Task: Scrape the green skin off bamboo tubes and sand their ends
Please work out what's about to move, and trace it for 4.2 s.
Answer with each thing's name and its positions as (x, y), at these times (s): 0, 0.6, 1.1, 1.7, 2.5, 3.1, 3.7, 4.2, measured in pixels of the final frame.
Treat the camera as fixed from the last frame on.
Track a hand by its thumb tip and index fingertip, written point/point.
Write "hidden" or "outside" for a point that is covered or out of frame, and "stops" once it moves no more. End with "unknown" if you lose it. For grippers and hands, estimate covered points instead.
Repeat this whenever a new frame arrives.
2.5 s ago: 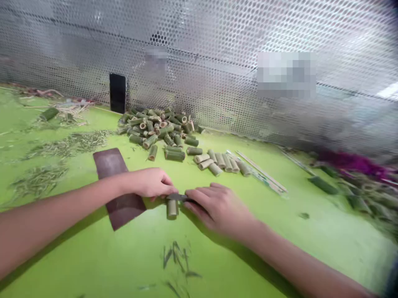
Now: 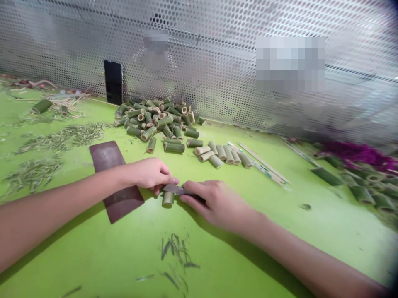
small knife with dark handle: (183, 191) (184, 186) (184, 210) (183, 188) (188, 198) (184, 192) stops
left hand: (188, 189)/(165, 191) (184, 184)/(169, 190) (178, 182)/(168, 192) (186, 186)/(163, 192) (183, 187)/(163, 191) (184, 188)/(166, 193) (183, 186)/(164, 189) (179, 185)/(165, 190)
right hand: (181, 194)/(184, 199) (183, 191)/(187, 195) (183, 212)/(188, 219) (185, 191)/(188, 195) (188, 199)/(191, 204) (181, 195)/(187, 200) (182, 190)/(188, 194) (180, 197)/(187, 202)

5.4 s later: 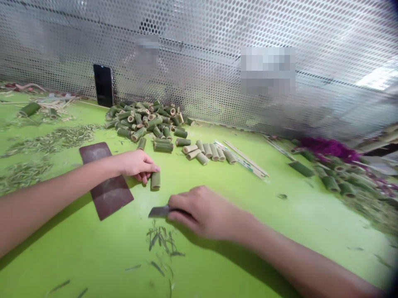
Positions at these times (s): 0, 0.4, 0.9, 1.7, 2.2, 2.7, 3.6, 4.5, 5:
short green bamboo tube: (155, 180) (158, 189) (156, 190) (155, 187) (155, 189) (155, 186) (156, 190) stops
small knife with dark handle: (169, 211) (169, 183) (168, 182) (174, 207) (167, 181) (170, 206) (172, 195) (172, 187) (173, 183)
left hand: (167, 175)/(153, 179) (167, 179)/(150, 184) (171, 181)/(149, 183) (169, 178)/(146, 182) (172, 178)/(149, 182) (170, 176)/(150, 182) (169, 181)/(153, 185) (171, 179)/(151, 183) (171, 181)/(148, 185)
right hand: (167, 211)/(175, 218) (167, 186)/(174, 189) (166, 186)/(170, 188) (173, 207)/(178, 214) (166, 186)/(171, 187) (169, 207)/(176, 213) (172, 201)/(176, 208) (170, 193)/(175, 199) (171, 187)/(173, 188)

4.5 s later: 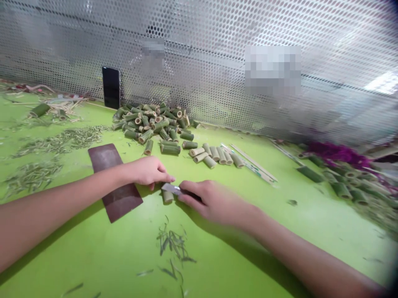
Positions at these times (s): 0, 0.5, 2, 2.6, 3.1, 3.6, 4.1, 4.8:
small knife with dark handle: (181, 191) (182, 187) (177, 193) (184, 204) (177, 190) (183, 205) (180, 189) (183, 193)
left hand: (180, 183)/(160, 186) (181, 185)/(158, 188) (175, 191)/(160, 191) (174, 188)/(160, 191) (177, 185)/(161, 189) (180, 183)/(161, 186) stops
right hand: (180, 198)/(184, 204) (181, 191)/(182, 192) (177, 197)/(175, 197) (184, 205)/(187, 211) (176, 195)/(179, 197) (182, 209)/(185, 213) (178, 193)/(180, 195) (182, 197)/(183, 196)

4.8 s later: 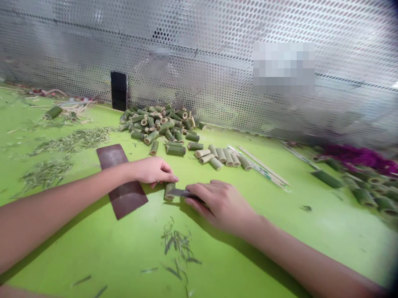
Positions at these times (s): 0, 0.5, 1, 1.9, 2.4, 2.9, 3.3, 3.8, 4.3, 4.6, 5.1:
small knife with dark handle: (187, 194) (186, 192) (186, 207) (182, 188) (185, 194) (184, 186) (185, 195) (191, 187) (184, 191) (181, 213) (186, 186)
right hand: (186, 198)/(187, 197) (183, 197)/(184, 198) (185, 210)/(189, 215) (181, 192)/(183, 194) (183, 200)/(184, 200) (184, 190)/(184, 189) (183, 202)/(184, 204) (188, 192)/(185, 189) (184, 195)/(184, 195) (182, 215)/(182, 215) (185, 191)/(185, 190)

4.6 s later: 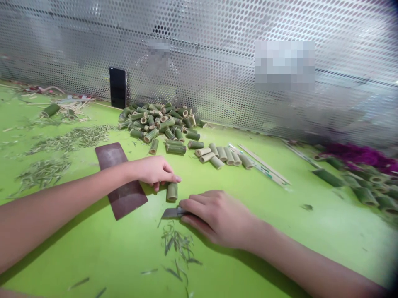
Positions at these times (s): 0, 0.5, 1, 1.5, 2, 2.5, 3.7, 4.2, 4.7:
small knife with dark handle: (181, 213) (186, 185) (182, 206) (189, 184) (185, 192) (184, 188) (184, 186) (183, 187) (188, 213)
left hand: (188, 186)/(169, 189) (179, 180)/(168, 188) (187, 183)/(165, 185) (187, 181)/(166, 185) (183, 181)/(166, 184) (183, 185)/(165, 187) (186, 186)/(167, 188) (185, 186)/(168, 189) (180, 185)/(165, 188)
right hand: (182, 215)/(183, 215) (186, 190)/(185, 189) (183, 208)/(184, 210) (188, 187)/(186, 185) (183, 198)/(184, 200) (183, 191)/(183, 190) (184, 190)/(184, 190) (182, 193)/(184, 196) (187, 212)/(190, 218)

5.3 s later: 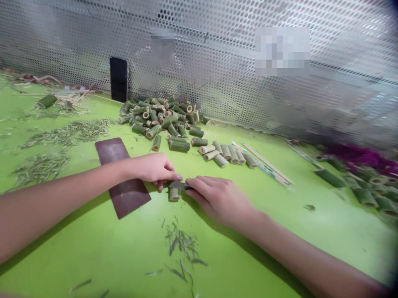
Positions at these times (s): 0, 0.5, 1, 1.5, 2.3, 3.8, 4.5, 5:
small knife with dark handle: (187, 186) (190, 213) (191, 191) (190, 191) (188, 190) (190, 187) (190, 184) (192, 188)
left hand: (188, 185)/(171, 187) (181, 182)/(167, 186) (184, 186)/(167, 187) (182, 177)/(174, 182) (177, 142)/(156, 157) (177, 201)/(190, 180) (179, 203)/(192, 180) (184, 205)/(193, 184)
right hand: (186, 190)/(187, 191) (190, 214)/(195, 218) (193, 193)/(191, 192) (190, 194)/(188, 193) (187, 196)/(186, 194) (190, 191)/(187, 187) (190, 189)/(188, 185) (192, 194)/(190, 193)

